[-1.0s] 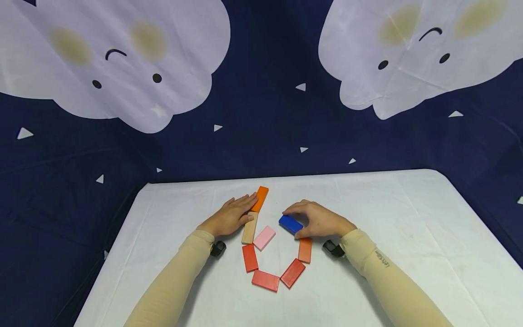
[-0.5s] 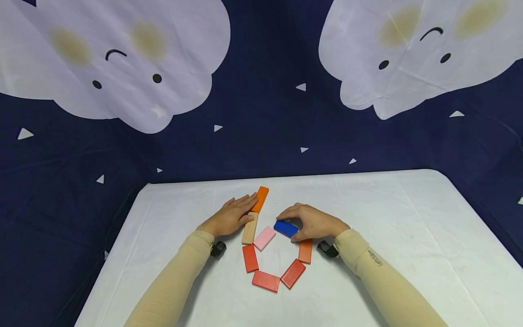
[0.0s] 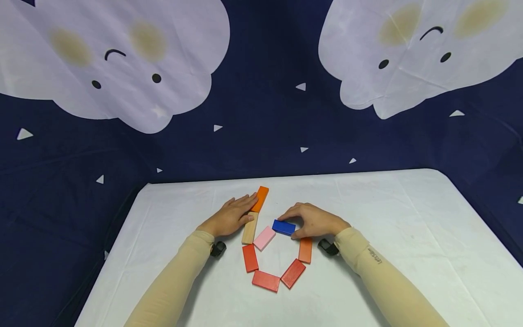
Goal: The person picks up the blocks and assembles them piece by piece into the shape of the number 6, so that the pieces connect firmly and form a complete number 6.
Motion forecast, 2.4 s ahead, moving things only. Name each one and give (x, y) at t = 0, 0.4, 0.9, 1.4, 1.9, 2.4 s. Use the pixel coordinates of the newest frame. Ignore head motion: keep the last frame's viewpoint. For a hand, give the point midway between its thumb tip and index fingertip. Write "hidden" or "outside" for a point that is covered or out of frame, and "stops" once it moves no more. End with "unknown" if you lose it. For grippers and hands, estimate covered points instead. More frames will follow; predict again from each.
right hand: (285, 229) (289, 227) (303, 239) (306, 251) (306, 248) (304, 247)

